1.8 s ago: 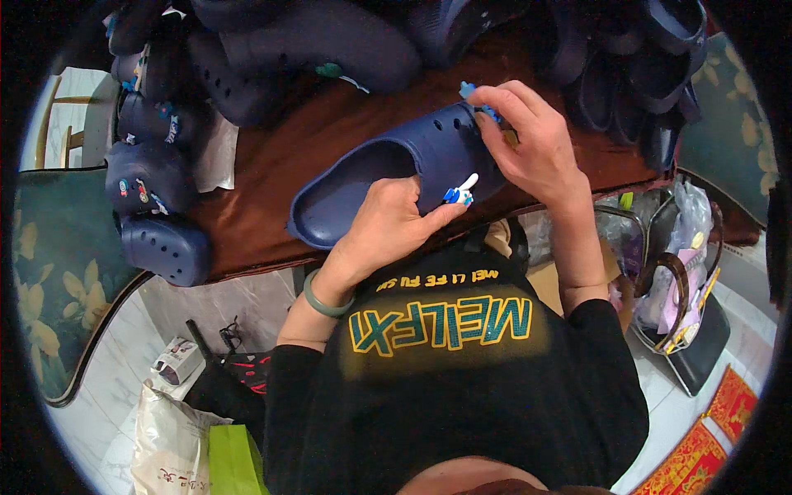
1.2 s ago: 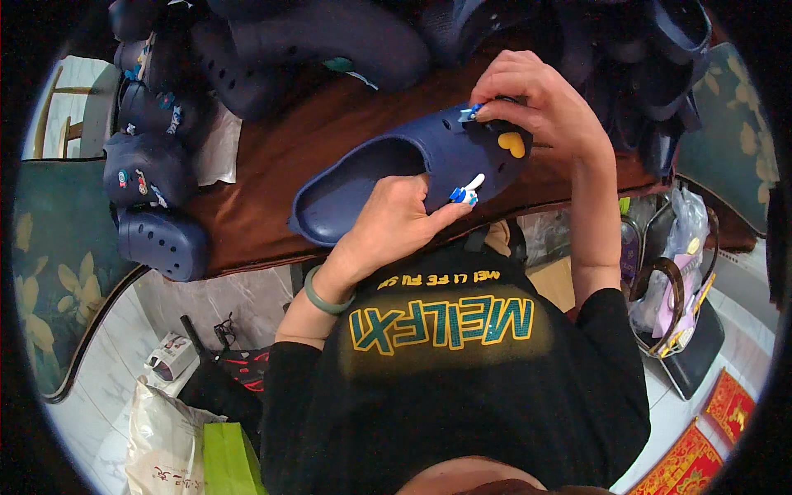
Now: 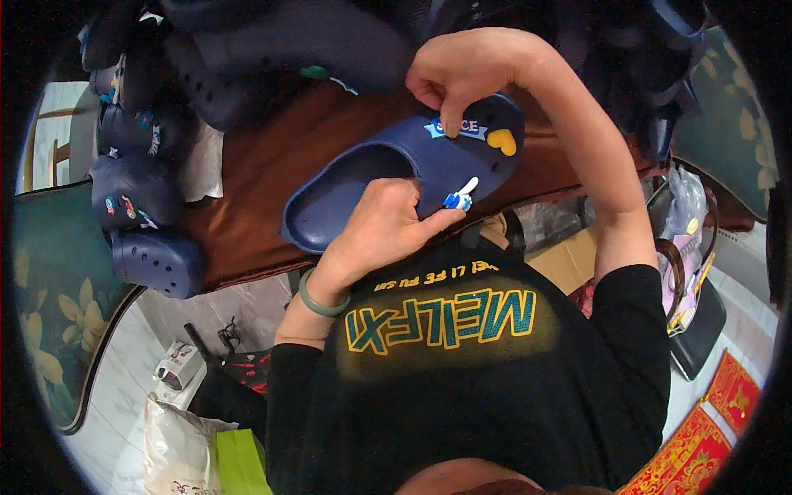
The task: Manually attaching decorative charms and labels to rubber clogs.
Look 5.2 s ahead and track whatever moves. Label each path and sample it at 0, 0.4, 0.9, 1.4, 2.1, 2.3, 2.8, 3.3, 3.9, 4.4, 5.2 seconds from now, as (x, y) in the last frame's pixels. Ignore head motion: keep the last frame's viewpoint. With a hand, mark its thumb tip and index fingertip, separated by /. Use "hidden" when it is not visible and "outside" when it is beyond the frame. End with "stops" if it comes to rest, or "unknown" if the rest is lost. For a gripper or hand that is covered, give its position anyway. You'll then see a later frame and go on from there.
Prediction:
navy rubber clog with yellow heart: (406, 171) (407, 163) (470, 131) (584, 101) hidden hidden hidden hidden hidden hidden hidden
blue Alice banner label: (457, 129) (451, 112) (456, 86) (540, 62) hidden hidden hidden hidden hidden hidden hidden
navy rubber clog with Alice label: (673, 17) (673, 17) (673, 17) (673, 17) (673, 17) (673, 17) (673, 17) (673, 17) hidden (530, 110) (398, 186)
white bunny charm with yellow accent: hidden hidden hidden hidden hidden hidden hidden hidden hidden (589, 58) (453, 148)
small pale blue music note charm: hidden hidden hidden hidden hidden hidden hidden hidden hidden (587, 50) (484, 140)
blue Alice banner label: hidden hidden hidden hidden hidden hidden hidden hidden hidden (574, 111) (460, 213)
left hand: (457, 215)/(414, 213) (453, 199)/(429, 189) (471, 195)/(469, 168) (503, 203)/(518, 170) outside unknown
right hand: (456, 132)/(450, 102) (449, 92)/(454, 86) (502, 180)/(506, 157) (479, 213)/(517, 136) (481, 133)/(490, 99) (473, 129)/(474, 107) (468, 132)/(467, 113) (469, 135)/(470, 116) (476, 128)/(473, 111) (596, 133)/(567, 92) (464, 178)/(456, 112)

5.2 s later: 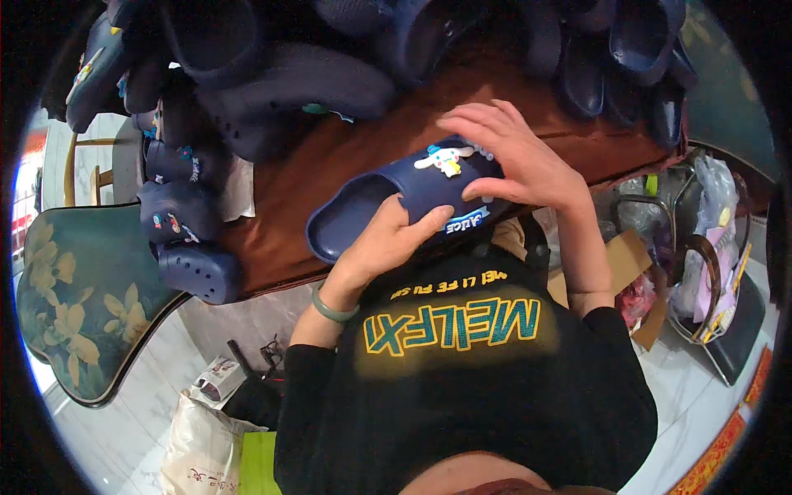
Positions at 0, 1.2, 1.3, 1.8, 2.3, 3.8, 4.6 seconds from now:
navy rubber clog with Alice label: (406, 198) (400, 191) (400, 191) (399, 193) (401, 192) (397, 169) (396, 166)
white bunny charm with yellow accent: (444, 160) (468, 120) (468, 126) (452, 121) (449, 96) (479, 86) (479, 86)
small pale blue music note charm: (483, 151) (470, 133) hidden hidden hidden hidden hidden
small round pale blue charm: hidden (477, 182) (478, 182) (477, 180) (477, 184) (485, 162) (557, 111)
blue Alice banner label: (467, 220) (460, 210) (461, 210) (460, 207) (459, 210) (447, 189) (447, 198)
left hand: (447, 207)/(453, 189) (445, 201)/(447, 182) (443, 200)/(448, 183) (441, 195)/(445, 180) (441, 196)/(446, 178) (427, 174)/(430, 157) (414, 161)/(419, 148)
right hand: (467, 188)/(453, 128) (461, 142)/(457, 114) (461, 140)/(455, 115) (455, 129)/(452, 113) (445, 103)/(442, 93) (467, 153)/(485, 143) (441, 192)/(441, 181)

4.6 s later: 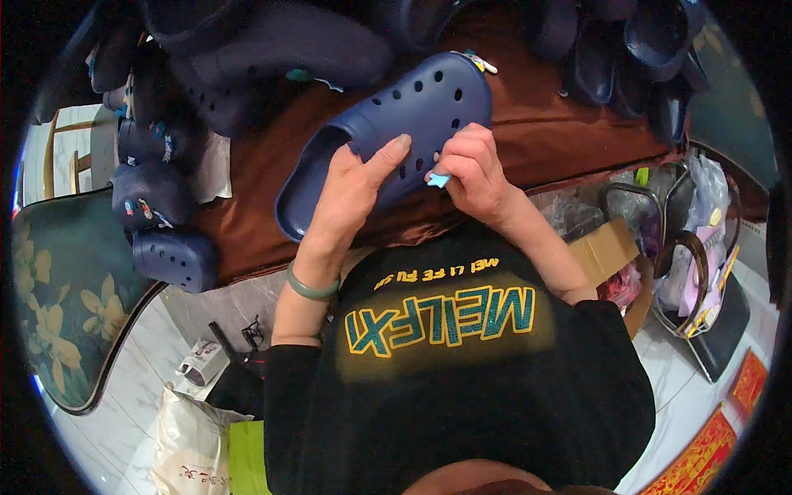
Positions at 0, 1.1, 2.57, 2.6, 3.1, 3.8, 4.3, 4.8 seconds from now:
navy rubber clog with Alice label: (384, 144) (377, 149) (379, 148) (376, 150) (363, 160) (366, 162) (375, 173) (379, 179)
small round pale blue charm: (563, 93) (563, 93) hidden hidden (465, 131) (446, 119) (462, 143) (468, 153)
blue Alice banner label: (438, 179) (436, 165) (435, 162) (433, 164) (419, 169) (427, 175) (438, 199) (442, 206)
left hand: (403, 139)/(408, 125) (393, 122)/(418, 127) (419, 171)/(409, 135) (415, 173)/(404, 137) (404, 180)/(391, 141) (407, 187)/(402, 160) (413, 212)/(402, 173) (419, 218)/(412, 188)
right hand: (431, 172)/(432, 161) (451, 166)/(450, 153) (549, 93)/(561, 81) (549, 94)/(560, 84) (468, 139)/(470, 122) (438, 118)/(445, 66) (478, 113)/(481, 88) (476, 65)/(475, 47)

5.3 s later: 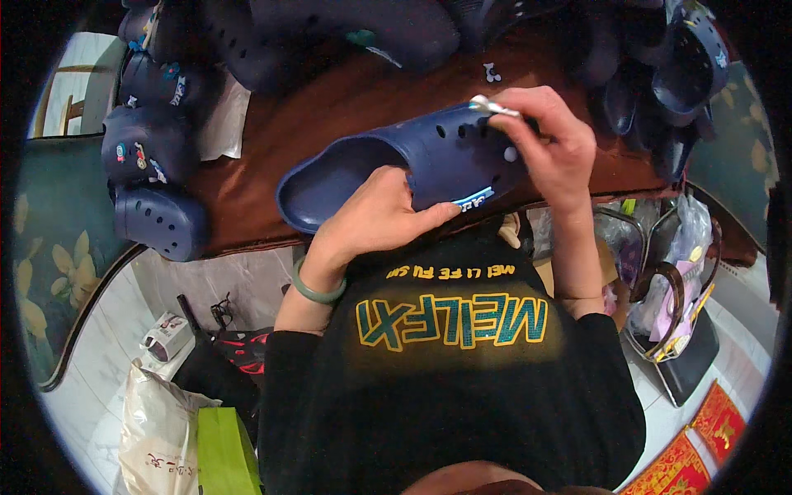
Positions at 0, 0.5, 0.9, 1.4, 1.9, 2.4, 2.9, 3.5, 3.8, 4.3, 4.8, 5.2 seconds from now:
white bunny charm with yellow accent: (491, 106) (452, 124) (444, 121) (455, 124) (451, 112) (448, 111) (450, 123) (457, 121) (453, 122) (449, 122) (452, 121) (445, 125)
small pale blue music note charm: (491, 73) (491, 73) (491, 73) (491, 73) (491, 73) (491, 73) (491, 73) (491, 73) (491, 73) (512, 101) (491, 124) (482, 127)
small round pale blue charm: (510, 153) hidden hidden hidden hidden hidden hidden (506, 145) (503, 147) (500, 146) (502, 145) (494, 149)
left hand: (448, 208)/(431, 197) (449, 204)/(409, 205) (443, 201)/(423, 198) (448, 199)/(423, 197) (437, 202)/(430, 171) (447, 198)/(432, 187) (451, 204)/(416, 204) (444, 206)/(437, 166) (440, 202)/(430, 167) (444, 200)/(429, 178) (447, 207)/(438, 155) (433, 210)/(426, 164)
right hand: (495, 118)/(500, 98) (475, 156)/(468, 132) (468, 142)/(463, 123) (477, 138)/(468, 126) (471, 129)/(465, 109) (472, 116)/(465, 101) (475, 156)/(461, 127) (489, 109)/(480, 99) (509, 75)/(507, 60) (523, 99)/(517, 89) (507, 121)/(511, 108) (496, 131)/(497, 113)

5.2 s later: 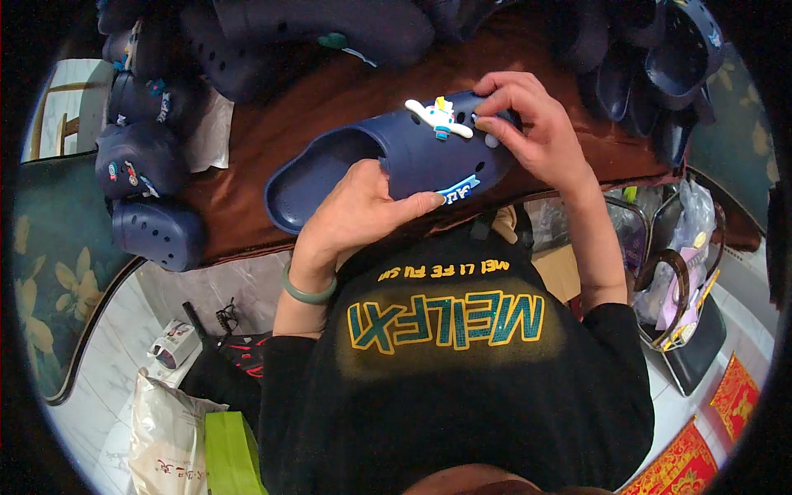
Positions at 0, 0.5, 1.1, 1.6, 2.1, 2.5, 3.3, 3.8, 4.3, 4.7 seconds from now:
navy rubber clog with Alice label: (391, 161) (401, 154) (393, 142) (554, 86) (729, 125) (708, 90) (718, 113) stops
white bunny charm with yellow accent: (439, 118) (441, 119) (432, 109) (589, 71) hidden hidden hidden hidden hidden hidden
small pale blue music note charm: (478, 119) (472, 114) (466, 109) (613, 28) hidden hidden hidden hidden hidden hidden
small round pale blue charm: (491, 141) (493, 141) (478, 132) (635, 54) hidden hidden hidden hidden hidden hidden
blue Alice banner label: (458, 191) (460, 190) (446, 182) (625, 130) hidden hidden hidden hidden hidden hidden
navy rubber clog with bunny charm: hidden hidden hidden hidden hidden hidden hidden (632, 70) (437, 142) (417, 133)
round yellow and white charm: hidden hidden hidden hidden hidden hidden hidden (708, 117) (515, 159) (499, 150)
round yellow ring charm: hidden hidden hidden hidden hidden hidden hidden (693, 36) (511, 94) (503, 91)
round blue and pink charm: hidden hidden hidden hidden hidden hidden hidden (719, 78) (537, 128) (530, 134)
white and blue bunny charm: hidden hidden hidden hidden hidden hidden hidden (637, 39) (449, 94) (438, 85)
left hand: (428, 206)/(420, 159) (441, 196)/(441, 161) (430, 194)/(428, 147) (589, 221)/(601, 175) (549, 192)/(561, 159) (530, 180)/(541, 152) (537, 179)/(550, 159) (546, 167)/(532, 68) (350, 164)/(342, 138) (478, 158)/(441, 156)
right hand: (493, 123)/(493, 104) (479, 129)/(457, 96) (481, 114)/(485, 78) (550, 196)/(601, 147) (743, 173)/(734, 154) (730, 135)/(718, 121) unknown

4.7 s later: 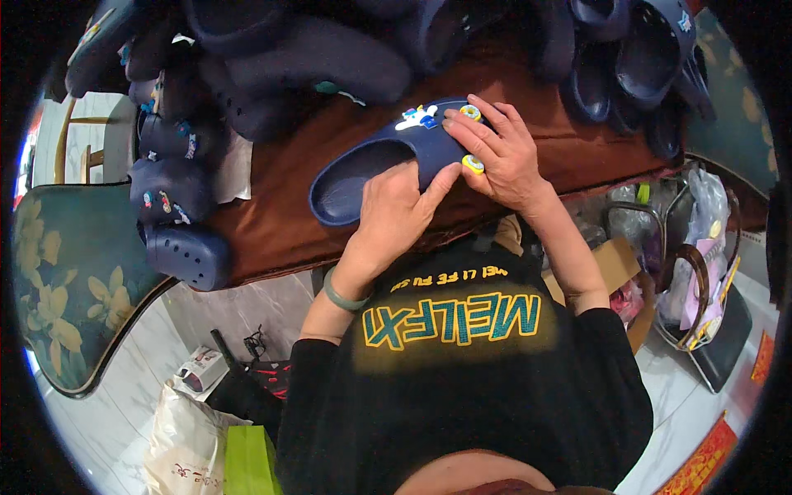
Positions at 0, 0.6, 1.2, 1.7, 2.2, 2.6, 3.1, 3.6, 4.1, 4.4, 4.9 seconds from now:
round yellow and white charm: (473, 165) (510, 101) hidden hidden hidden hidden (504, 100) hidden hidden hidden hidden
round yellow ring charm: (470, 113) (475, 123) (502, 135) (524, 145) (514, 133) (506, 123) (497, 112) stops
round blue and pink charm: (502, 146) (498, 155) (497, 156) (497, 156) (490, 135) (483, 118) (474, 97) stops
white and blue bunny charm: (417, 118) (420, 126) (419, 127) (419, 125) (417, 126) (418, 126) (404, 129) (448, 106) (428, 133) (427, 139) (425, 141)
left hand: (457, 175)/(429, 178) (445, 189)/(421, 187) (451, 188)/(426, 185) (454, 182)/(443, 178) (449, 188)/(423, 195) (431, 161)/(439, 157) (431, 168)/(439, 158) (438, 176)/(446, 165) (441, 179)/(448, 182) (441, 181)/(449, 180) (440, 168)/(445, 165)
right hand: (452, 168)/(449, 124) (498, 115)/(493, 93) (466, 90)/(464, 95) (487, 157)/(511, 137) (489, 115)/(497, 109) (488, 101)/(486, 91) (414, 127)/(416, 120) (443, 96)/(440, 92) (447, 139)/(441, 120) (461, 137)/(441, 130) (473, 153)/(442, 140)

